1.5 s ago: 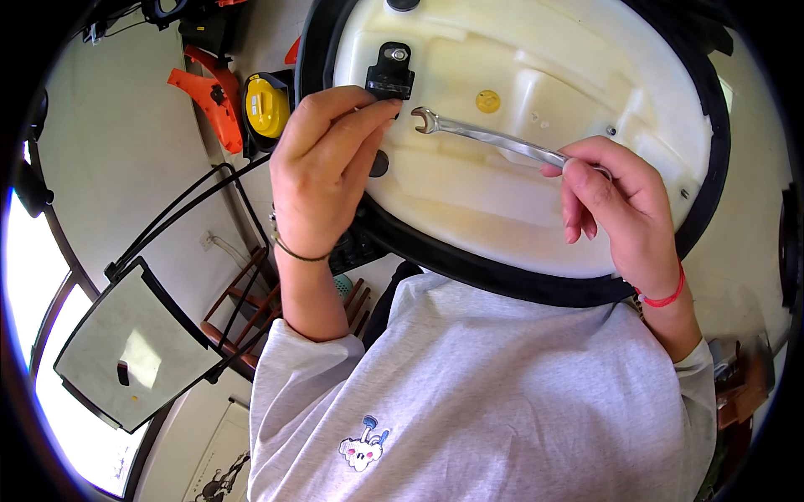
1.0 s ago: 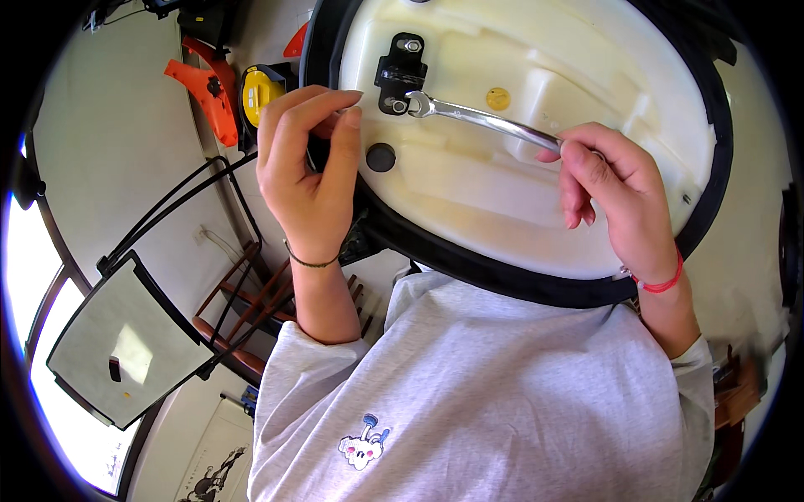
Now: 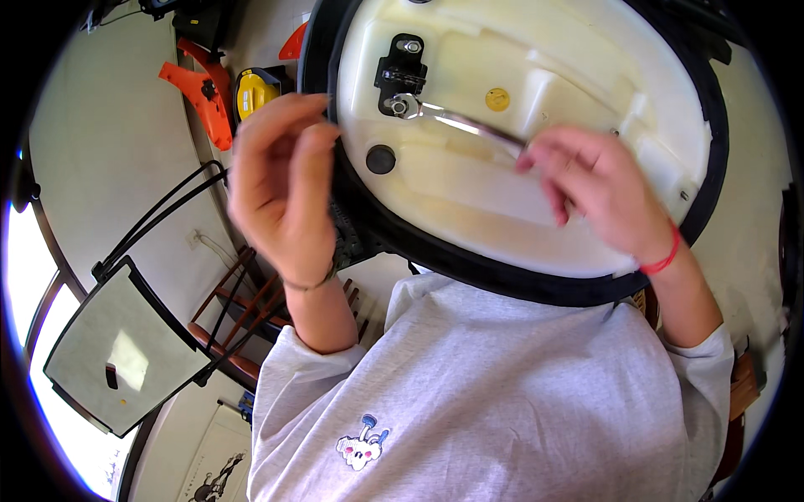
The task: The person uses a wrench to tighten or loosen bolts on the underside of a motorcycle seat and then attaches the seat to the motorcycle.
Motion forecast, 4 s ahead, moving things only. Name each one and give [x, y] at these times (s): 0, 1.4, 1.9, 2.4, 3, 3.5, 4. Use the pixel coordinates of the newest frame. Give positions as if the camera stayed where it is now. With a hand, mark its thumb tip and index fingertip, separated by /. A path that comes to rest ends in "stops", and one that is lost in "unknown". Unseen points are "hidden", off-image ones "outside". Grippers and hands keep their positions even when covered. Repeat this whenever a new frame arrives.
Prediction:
silver combination wrench: [487, 132] [518, 151] [509, 112] [391, 183] [516, 138] [503, 95] [421, 188]
scooter seat with white underside: [515, 125] [515, 125] [524, 125] [530, 127] stops
silver latch nut: [398, 107] [411, 103] stops
left hand: [321, 132]/[308, 104] [152, 252]/[148, 206] [365, 38]/[328, 5] [319, 27]/[332, 7] [346, 38]/[331, 17] [350, 44]/[331, 19] [350, 37]/[334, 16]
right hand: [536, 155]/[524, 179] [574, 193]/[568, 188] [569, 127]/[557, 129] [365, 237]/[368, 264] [570, 165]/[558, 162] [564, 98]/[554, 104] [418, 239]/[427, 259]

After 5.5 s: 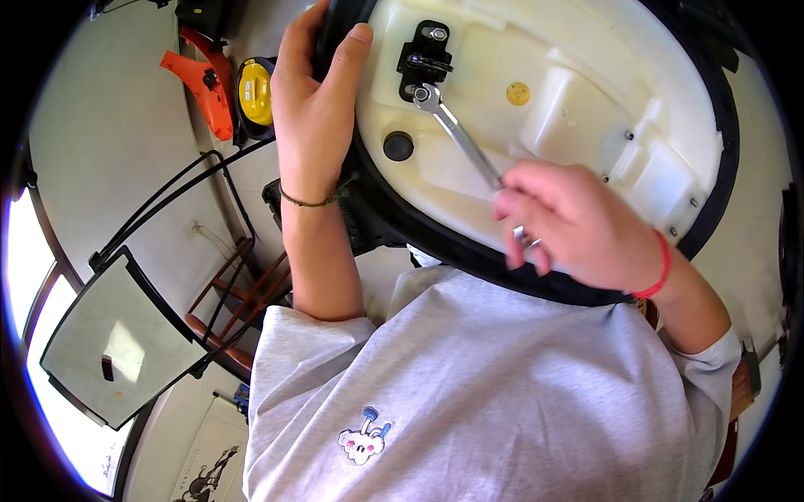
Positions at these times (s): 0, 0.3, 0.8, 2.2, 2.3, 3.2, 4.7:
silver combination wrench: [477, 161] [375, 173] [531, 142] [481, 162] [446, 174] [523, 107] [507, 155]
left hand: [357, 28]/[336, 7] [333, 21]/[335, 9] [346, 26]/[338, 6] [349, 26]/[338, 6] [357, 23]/[345, 1] [352, 27]/[338, 8] [351, 27]/[336, 7]
right hand: [504, 198]/[510, 224] [344, 208]/[338, 231] [582, 191]/[560, 182] [506, 222]/[505, 225] [442, 238]/[451, 253] [575, 127]/[560, 133] [531, 225]/[537, 217]

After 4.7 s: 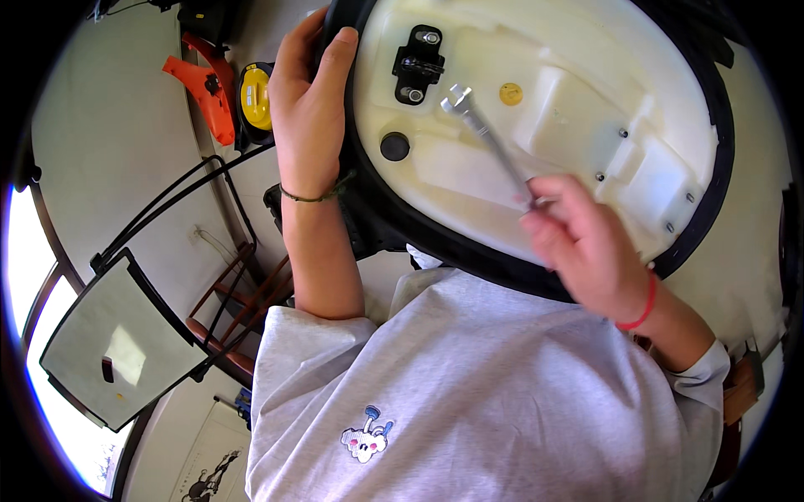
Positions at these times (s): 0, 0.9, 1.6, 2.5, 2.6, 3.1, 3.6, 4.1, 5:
silver combination wrench: [500, 153] [493, 54] [424, 200] [510, 87] [506, 83] [508, 79] [481, 144] [491, 178] [502, 70]
right hand: [525, 221]/[531, 214] [534, 33]/[530, 40] [437, 289]/[450, 288] [579, 103]/[570, 109] [574, 88]/[564, 95] [577, 79]/[566, 82] [521, 196]/[529, 209] [524, 241]/[530, 233] [560, 63]/[558, 73]

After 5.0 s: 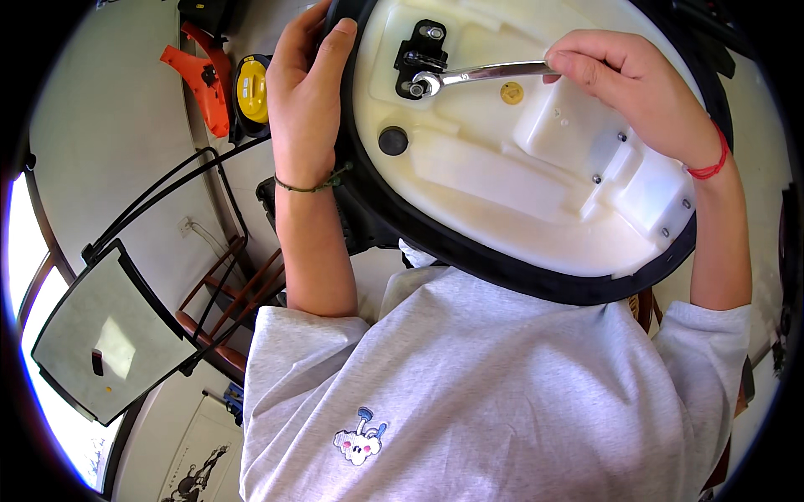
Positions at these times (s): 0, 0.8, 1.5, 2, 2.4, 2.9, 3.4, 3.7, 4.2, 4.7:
silver combination wrench: [502, 70] [465, 153] [763, 180] [740, 179] [734, 173] [732, 175] hidden hidden hidden hidden
scooter seat with white underside: [529, 122] [525, 122] [534, 117] [534, 117] [534, 117] [534, 117] [531, 110] [531, 110] [466, 106] [362, 76]
left hand: [342, 24]/[334, 6] [348, 24]/[334, 8] [578, 195]/[600, 179] [571, 190]/[583, 179] [588, 164]/[605, 162] [597, 145]/[608, 134] [632, 225]/[633, 221] [534, 309]/[533, 317] [421, 265]/[432, 230] [375, 211]/[384, 185]
right hand: [561, 65]/[557, 75] [487, 201]/[502, 210] [737, 206]/[736, 184] [725, 201]/[720, 185] [721, 193]/[715, 179] [714, 183]/[714, 182] [679, 187]/[680, 182] [677, 195]/[668, 180] [627, 195]/[622, 165] [523, 79]/[526, 53]

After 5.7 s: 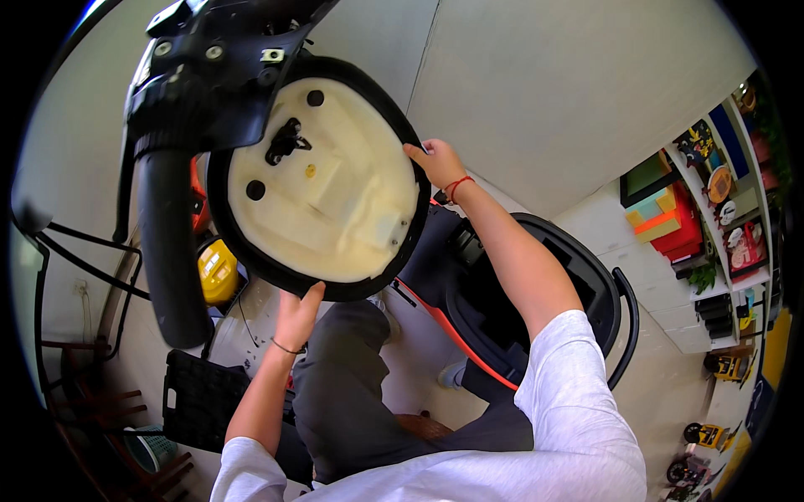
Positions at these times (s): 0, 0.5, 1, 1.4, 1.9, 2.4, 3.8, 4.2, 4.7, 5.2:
silver combination wrench: hidden [488, 146] [494, 148] [500, 150] [508, 152] [507, 152] hidden hidden hidden hidden
scooter seat with white underside: [320, 178] [360, 153] [350, 139] [365, 144] [353, 139] [350, 134] [331, 135] stops
left hand: [319, 284]/[313, 263] [368, 268]/[368, 257] [376, 267]/[374, 277] [386, 274]/[385, 278] [369, 270]/[365, 263] [371, 267]/[365, 261] [355, 268]/[351, 251] [349, 268]/[344, 248] [361, 273]/[352, 252] [364, 280]/[356, 258]
right hand: [403, 148]/[418, 154] [467, 134]/[466, 154] [484, 135]/[483, 157] [496, 148]/[493, 164] [491, 150]/[491, 167] [491, 148]/[491, 169] [488, 144]/[492, 162] stops

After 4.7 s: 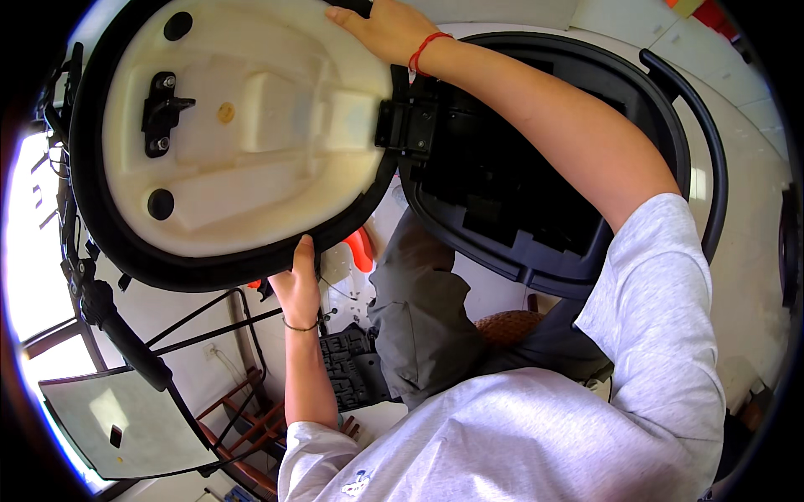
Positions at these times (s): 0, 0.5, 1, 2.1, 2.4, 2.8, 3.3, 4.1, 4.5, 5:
scooter seat with white underside: [239, 129] [240, 134] [242, 131] [235, 139] [239, 144] [233, 144] [234, 146] [228, 143] stops
left hand: [304, 239]/[295, 221] [312, 243]/[300, 224] [311, 244]/[303, 226] [343, 281]/[339, 267] [403, 272]/[413, 265] [391, 133]/[411, 146] [409, 144]/[413, 139] [388, 114]/[382, 105] [386, 115]/[383, 105] [382, 120]/[386, 109]
right hand: [331, 15]/[382, 15] [332, 15]/[384, 15] [337, 40]/[370, 15] [354, 47]/[354, 35] [358, 45]/[364, 34] [355, 45]/[355, 34] [354, 46]/[358, 36] [350, 49]/[351, 36] stops

